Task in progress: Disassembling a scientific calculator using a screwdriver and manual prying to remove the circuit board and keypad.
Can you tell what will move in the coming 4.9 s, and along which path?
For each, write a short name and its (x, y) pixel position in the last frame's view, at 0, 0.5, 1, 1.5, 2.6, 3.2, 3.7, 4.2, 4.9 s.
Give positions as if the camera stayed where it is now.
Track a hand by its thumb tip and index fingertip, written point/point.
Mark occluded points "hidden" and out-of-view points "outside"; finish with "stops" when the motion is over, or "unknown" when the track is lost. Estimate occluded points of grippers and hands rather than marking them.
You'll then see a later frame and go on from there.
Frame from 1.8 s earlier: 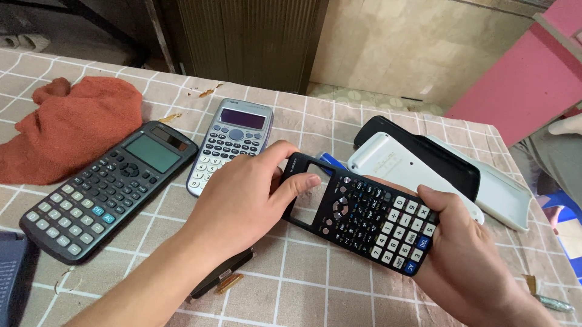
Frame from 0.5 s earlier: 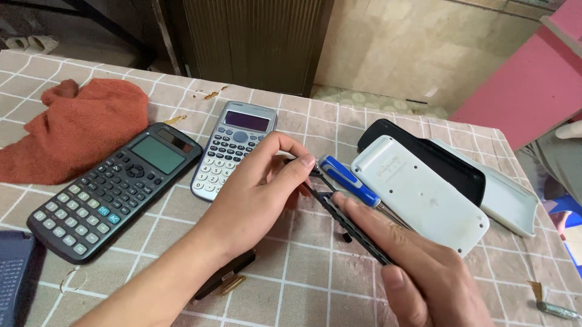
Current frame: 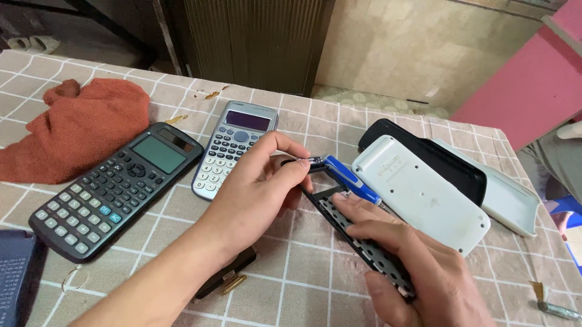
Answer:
black calculator front shell: (348, 223) (342, 222) (349, 223) (355, 226) (344, 249) (338, 238) (342, 239) (348, 262) (377, 235)
gray dotted rubber keypad membrane: (362, 243) (351, 245) (360, 245) (366, 249) (360, 295) (452, 260) (407, 205) (415, 222) (427, 249)
left hand: (307, 164)/(310, 163) (304, 163)/(312, 155) (312, 172)/(322, 162) (321, 175)/(330, 166) (325, 184)/(336, 177) (314, 171)/(327, 166) (314, 167)/(329, 161) (331, 183)/(347, 176) (338, 204)/(340, 190)
right hand: (364, 272)/(345, 230) (329, 291)/(329, 233) (341, 267)/(348, 245) (342, 264)/(351, 247) (374, 243)/(366, 248) (527, 195)/(504, 201) (434, 200)/(436, 170) (399, 208)/(362, 199) (424, 186)/(418, 183)

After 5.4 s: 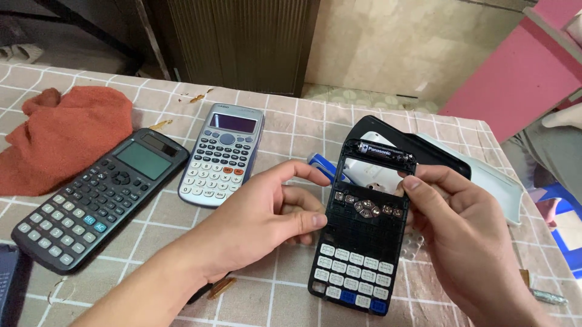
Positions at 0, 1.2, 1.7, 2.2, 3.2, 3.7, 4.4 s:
black calculator front shell: (363, 227) (360, 223) (362, 222) (366, 215) stops
small black calculator key: hidden hidden (325, 233) (328, 232) (323, 195) (328, 207) (333, 212)
left hand: (324, 220)/(328, 190) (324, 226)/(319, 190) (318, 227)/(317, 193) (323, 231)/(326, 202) (326, 205)/(335, 180) (331, 216)/(340, 179) (330, 203)/(335, 208)

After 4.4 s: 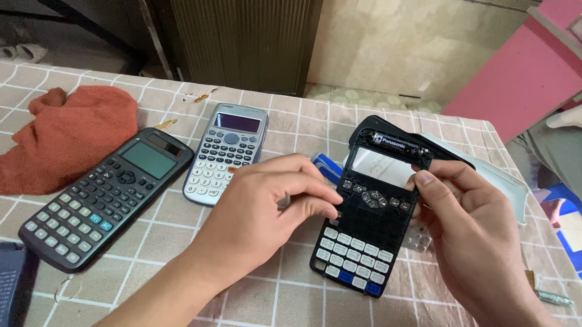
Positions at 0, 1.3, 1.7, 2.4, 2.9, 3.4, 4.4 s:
black calculator front shell: (370, 213) (370, 214) (371, 215) (367, 219) (421, 192) (385, 215) (372, 226)
left hand: (334, 202)/(340, 208) (348, 232)/(332, 228) (341, 218)/(331, 201) (336, 231)/(337, 187) (317, 214)/(332, 204) (329, 230)/(332, 235) (326, 215)/(328, 217)
right hand: (423, 174)/(418, 170) (425, 174)/(425, 171) (427, 173)/(425, 170) (420, 178)/(413, 174) (471, 155)/(456, 150) (441, 168)/(435, 169) (424, 176)/(418, 176)

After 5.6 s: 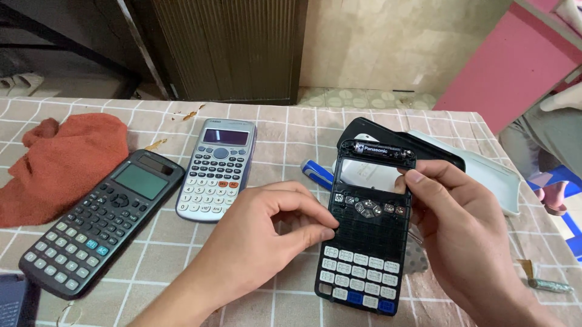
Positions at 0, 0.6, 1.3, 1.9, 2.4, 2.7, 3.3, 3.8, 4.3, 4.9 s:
black calculator front shell: (366, 226) (364, 229) (358, 234) (343, 268) (316, 277) (320, 279) (300, 256) (302, 250) (301, 252) (305, 262)
gray dotted rubber keypad membrane: (416, 256) (416, 256) (416, 256) (416, 256) (416, 256) (416, 256) (416, 256) (384, 306) outside outside
left hand: (335, 230)/(336, 232) (332, 232)/(322, 217) (330, 245)/(328, 197) (317, 195)/(319, 185) (316, 193)/(325, 194) (316, 193)/(332, 192) (284, 166)/(307, 168) (280, 164)/(301, 166) (282, 165)/(301, 168) (293, 174)/(310, 176)
right hand: (413, 173)/(408, 172) (410, 176)/(405, 177) (404, 180)/(399, 180) (374, 209)/(365, 204) (353, 253)/(340, 213) (350, 257)/(339, 212) (365, 269)/(360, 250) (374, 270)/(353, 259) (372, 290)/(358, 267) (371, 292)/(339, 245)

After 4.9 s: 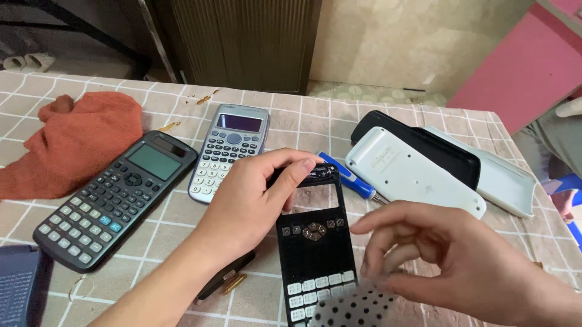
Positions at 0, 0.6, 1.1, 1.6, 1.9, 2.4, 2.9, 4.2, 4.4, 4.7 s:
black calculator front shell: (316, 250) (335, 269) (335, 269) (334, 267) (333, 267) (332, 267) (332, 267) (332, 261) (332, 260) (337, 258)
gray dotted rubber keypad membrane: (355, 311) (360, 301) (347, 297) (352, 312) (341, 300) (343, 303) (340, 302) (338, 284) (338, 284) (344, 282)
left hand: (309, 162)/(324, 166) (333, 185)/(345, 189) (335, 186)/(347, 191) (333, 184)/(344, 192) (332, 184)/(344, 192) (332, 184)/(344, 192) (331, 184)/(344, 191) (325, 174)/(342, 178) (325, 174)/(342, 174) (333, 187)/(341, 177)
right hand: (381, 284)/(351, 235) (362, 277)/(361, 244) (348, 268)/(346, 249) (356, 299)/(357, 275) (344, 269)/(340, 256) (344, 271)/(340, 256) (340, 270)/(337, 256) (362, 238)/(359, 197) (363, 240)/(358, 198) (366, 235)/(362, 195)

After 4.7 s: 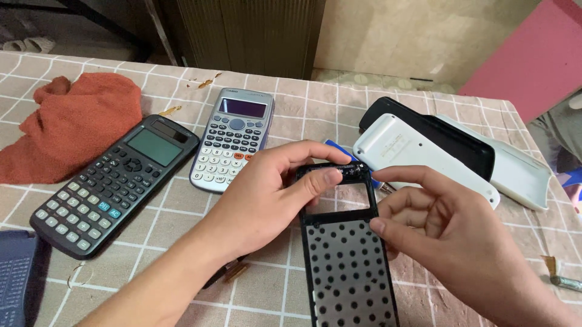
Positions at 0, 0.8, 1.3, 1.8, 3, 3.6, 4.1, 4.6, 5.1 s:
black calculator front shell: (344, 248) (350, 236) (342, 237) (338, 230) (331, 222) (322, 210) (318, 201) (315, 190) (316, 195)
gray dotted rubber keypad membrane: (350, 273) (357, 265) (349, 265) (343, 257) (337, 249) (327, 235) (326, 225) (323, 213) (324, 218)
green circuit board: hidden hidden hidden hidden hidden hidden outside (372, 314) hidden
left hand: (343, 174)/(350, 165) (328, 219)/(354, 147) (320, 154)/(344, 147) (316, 148)/(338, 140) (303, 139)/(326, 132) (287, 127)/(312, 121) (283, 126)/(306, 120) (273, 121)/(295, 115) (278, 125)/(301, 118)
right hand: (374, 225)/(370, 184) (369, 229)/(369, 197) (360, 233)/(359, 202) (334, 280)/(333, 269) (337, 304)/(325, 223) (356, 304)/(358, 229) (371, 326)/(381, 315) outside/(335, 290) outside

